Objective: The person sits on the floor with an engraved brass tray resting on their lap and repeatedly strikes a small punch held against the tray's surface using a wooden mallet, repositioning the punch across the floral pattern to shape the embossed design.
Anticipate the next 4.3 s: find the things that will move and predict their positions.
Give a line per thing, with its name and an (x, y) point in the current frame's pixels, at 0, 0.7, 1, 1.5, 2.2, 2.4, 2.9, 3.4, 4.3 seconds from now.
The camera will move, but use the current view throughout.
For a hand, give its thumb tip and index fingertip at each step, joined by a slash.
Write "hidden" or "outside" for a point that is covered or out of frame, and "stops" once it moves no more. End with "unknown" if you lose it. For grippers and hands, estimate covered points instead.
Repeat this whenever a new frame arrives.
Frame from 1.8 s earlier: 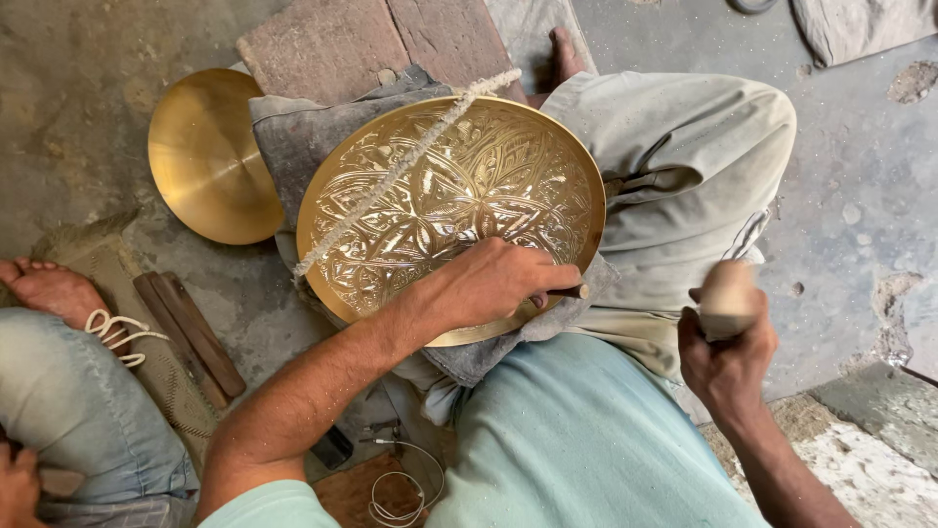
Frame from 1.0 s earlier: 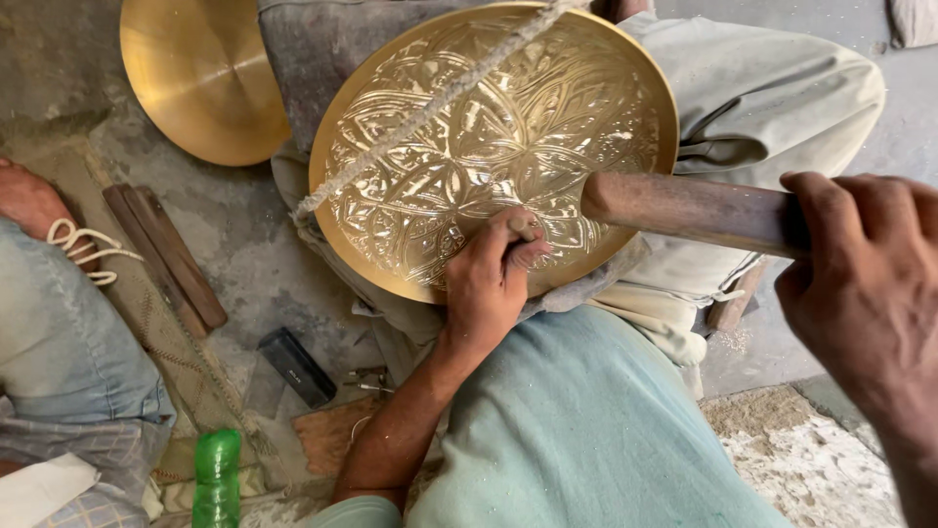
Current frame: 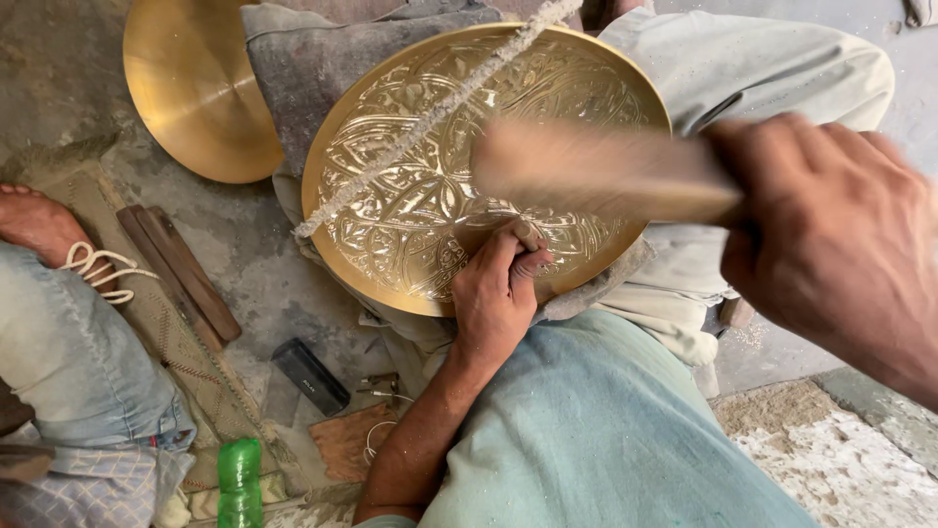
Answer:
wooden mallet: (652, 176) (699, 214) (762, 257) (726, 272) (722, 257) (707, 255) (738, 248) (735, 262) (641, 218)
small engraving punch: (526, 242) (541, 241) (583, 253) (603, 280) (564, 256) (567, 252) (577, 242) (588, 263) hidden
left hand: (547, 250)/(530, 241) (551, 253)/(551, 232) (562, 262)/(584, 243) (574, 282)/(608, 269) (557, 258)/(565, 247) (554, 265)/(550, 243) (568, 258)/(581, 226) (575, 272)/(598, 245) (543, 260)/(524, 243)
right hand: (749, 211)/(720, 160) (765, 251)/(767, 180) (758, 290)/(776, 242) (746, 295)/(764, 260) (760, 277)/(763, 236) (767, 278)/(764, 222) (807, 281)/(812, 240) (789, 278)/(798, 243) (733, 220)/(707, 165)

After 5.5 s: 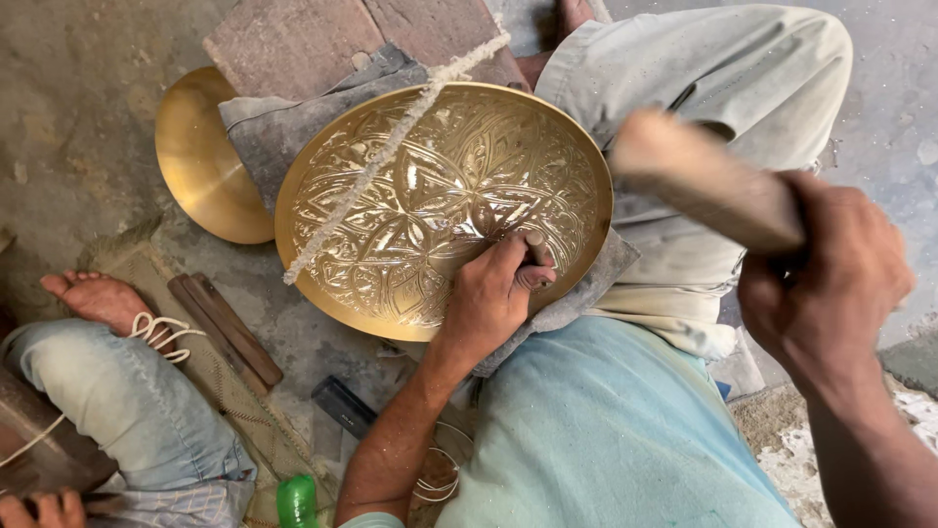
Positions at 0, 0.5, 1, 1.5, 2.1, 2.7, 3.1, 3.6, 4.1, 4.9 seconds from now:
wooden mallet: (725, 194) (699, 236) (747, 143) (755, 146) (798, 100) (520, 221) (653, 191) (734, 203) (756, 118) (466, 243)
small engraving punch: (531, 246) (558, 254) (333, 351) (393, 348) (472, 267) (493, 281) (524, 250) (555, 258) (520, 251) (502, 271)
left hand: (542, 264)/(541, 243) (549, 271)/(551, 250) (355, 339)/(331, 333) (411, 344)/(391, 333) (509, 267)/(487, 275) (518, 269)/(495, 273) (541, 271)/(517, 242) (538, 277)/(546, 250) (536, 269)/(517, 241) (511, 279)/(489, 286)
right hand: (760, 235)/(777, 183) (776, 268)/(761, 211) (695, 190)/(746, 161) (703, 198)/(756, 173) (732, 203)/(782, 163) (575, 179)/(498, 147) (731, 200)/(686, 131) (782, 265)/(775, 200) (733, 221)/(769, 144) (554, 215)/(496, 179)

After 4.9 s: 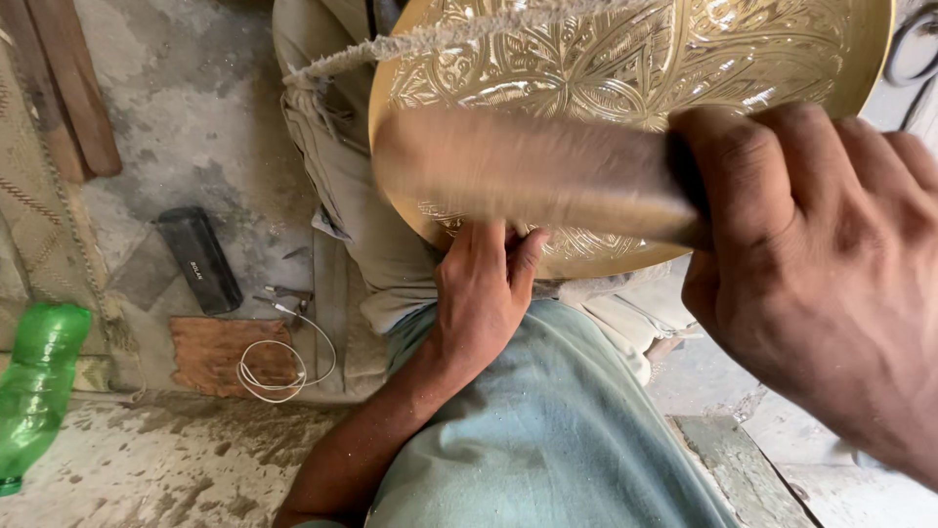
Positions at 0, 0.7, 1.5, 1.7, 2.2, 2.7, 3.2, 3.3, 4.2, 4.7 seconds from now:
wooden mallet: (586, 176) (649, 183) (638, 171) (647, 136) (703, 254) (687, 322) (752, 258) (717, 260) (666, 222) (654, 200)
small engraving punch: (540, 221) (518, 230) (514, 218) (514, 215) (571, 215) (593, 250) (586, 226) (586, 227) (544, 217) (514, 232)
left hand: (543, 234)/(515, 228) (546, 233)/(518, 222) (535, 238)/(514, 229) (545, 233)/(515, 221) (569, 246)/(572, 205) (563, 259)/(581, 242) (562, 244)/(584, 216) (561, 243)/(585, 216) (556, 241)/(552, 192) (543, 233)/(524, 201)
right hand: (717, 208)/(701, 132) (770, 192)/(714, 106) (790, 202)/(739, 112) (798, 193)/(746, 119) (784, 300)/(801, 239) (722, 356)/(744, 321) (738, 315)/(759, 278) (735, 319)/(751, 279) (753, 268)/(761, 201) (767, 241)/(742, 161)

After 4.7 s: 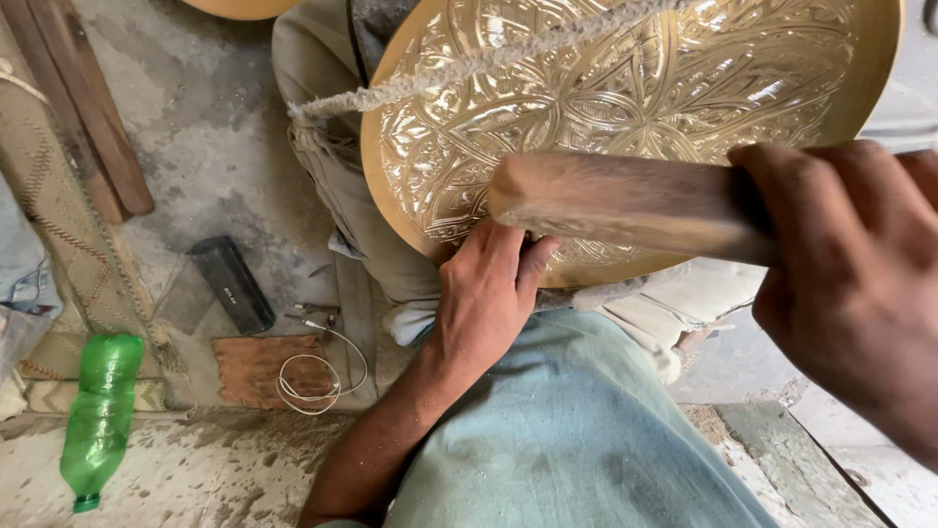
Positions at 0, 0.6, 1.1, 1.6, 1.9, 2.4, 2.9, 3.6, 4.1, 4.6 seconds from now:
wooden mallet: (667, 205) (787, 221) (652, 207) (714, 211) (748, 201) (783, 297) (805, 313) (839, 229) (660, 200) (635, 215)
small engraving punch: (526, 243) (533, 215) (537, 239) (562, 228) (577, 221) (629, 252) (630, 244) (617, 225) (547, 236) (530, 253)
left hand: (556, 242)/(534, 212) (571, 236)/(541, 228) (572, 239)/(539, 237) (582, 246)/(549, 230) (588, 254)/(572, 220) (589, 264)/(616, 251) (604, 274)/(626, 235) (583, 248)/(615, 216) (576, 246)/(550, 225) (555, 256)/(531, 245)
right hand: (793, 241)/(759, 161) (870, 282)/(883, 200) (796, 223)/(754, 158) (808, 211)/(778, 158) (828, 249)/(829, 179) (763, 345)/(791, 302) (774, 327)/(824, 309) (807, 288)/(844, 233) (789, 248)/(763, 161) (747, 223)/(697, 152)

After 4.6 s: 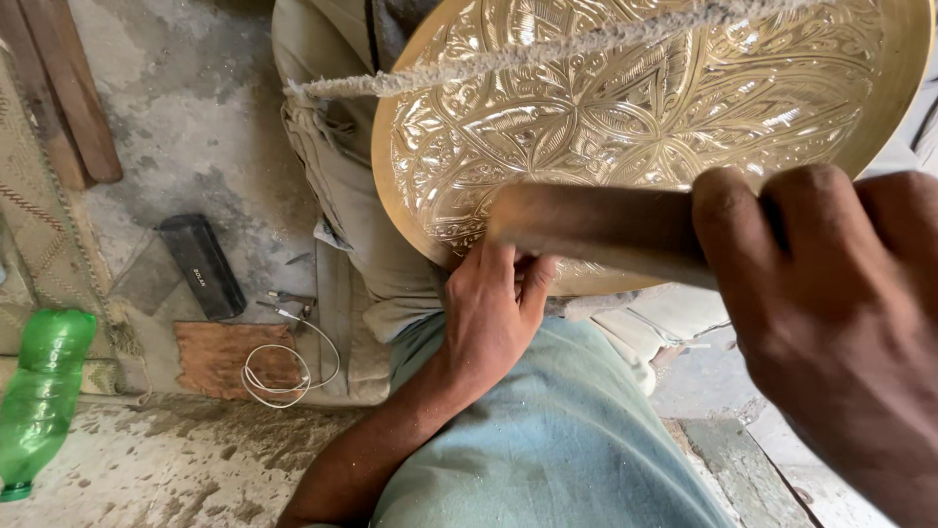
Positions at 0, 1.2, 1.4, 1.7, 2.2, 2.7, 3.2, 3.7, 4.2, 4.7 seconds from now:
wooden mallet: (638, 232) (903, 323) (879, 367) (900, 307) (701, 324) (533, 426) (565, 355) (704, 228) (640, 253) (753, 246)
small engraving punch: (522, 260) (605, 236) (608, 232) (523, 232) (537, 240) (520, 274) (525, 279) (534, 246) (554, 231) (597, 238)
left hand: (546, 264)/(524, 252) (615, 268)/(605, 233) (610, 264)/(612, 228) (566, 252)/(536, 244) (572, 252)/(541, 248) (562, 265)/(537, 264) (561, 273)/(535, 266) (579, 252)/(545, 250) (596, 253)/(558, 237) (613, 255)/(591, 232)
right hand: (745, 250)/(705, 176) (795, 353)/(859, 331) (764, 387)/(818, 376) (786, 345)/(849, 318) (797, 205)/(747, 139) (708, 208)/(689, 163) (695, 229)/(655, 180) (892, 185)/(838, 109) (834, 189)/(758, 133) (916, 256)/(855, 182)

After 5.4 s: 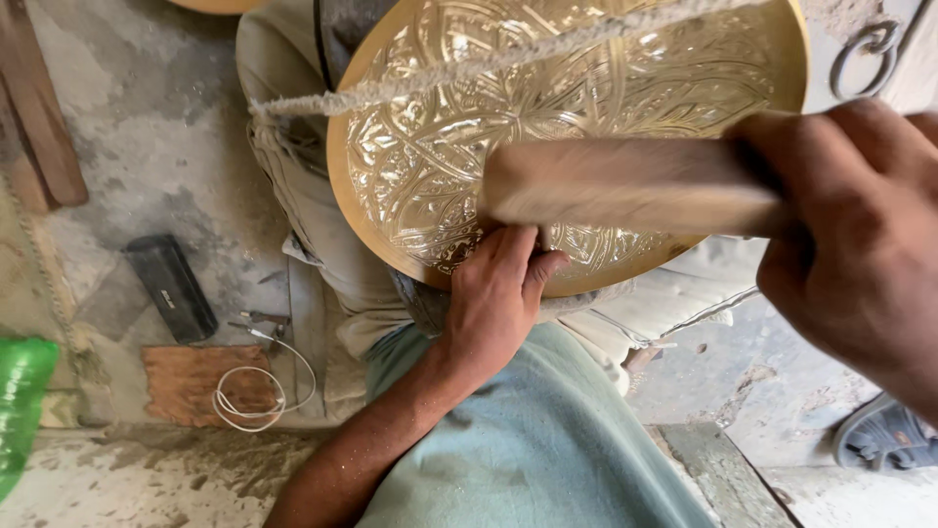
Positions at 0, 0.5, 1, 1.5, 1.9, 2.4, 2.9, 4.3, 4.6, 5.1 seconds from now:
wooden mallet: (667, 186) (764, 258) (702, 252) (825, 243) (534, 335) stops
small engraving punch: (544, 238) (592, 245) (553, 246) (319, 238) (313, 235) (343, 246) (364, 295) hidden outside (315, 244)
engraved brass tray: (566, 117) (566, 117) (566, 117) (566, 117) (566, 117) (563, 156) (541, 139) (555, 153) (549, 144) (546, 141)
grey padding cloth: (344, 29) (344, 29) (344, 29) (344, 29) (344, 29) (344, 29) (344, 29) outside (402, 3) (402, 3)
left hand: (565, 257)/(543, 225) (569, 265)/(582, 242) (563, 265)/(556, 228) (370, 240)/(341, 228) (363, 232)/(333, 211) (384, 180)/(371, 161) (372, 236)/(361, 205) outside outside (341, 242)/(334, 226)
right hand: (793, 213)/(765, 142) (840, 315)/(836, 256) (797, 288)/(786, 214) (726, 306)/(780, 297) (597, 279)/(699, 249) (700, 146)/(667, 136) (498, 240)/(717, 215) (723, 146)/(686, 161) (709, 183)/(694, 169) (594, 268)/(574, 249)

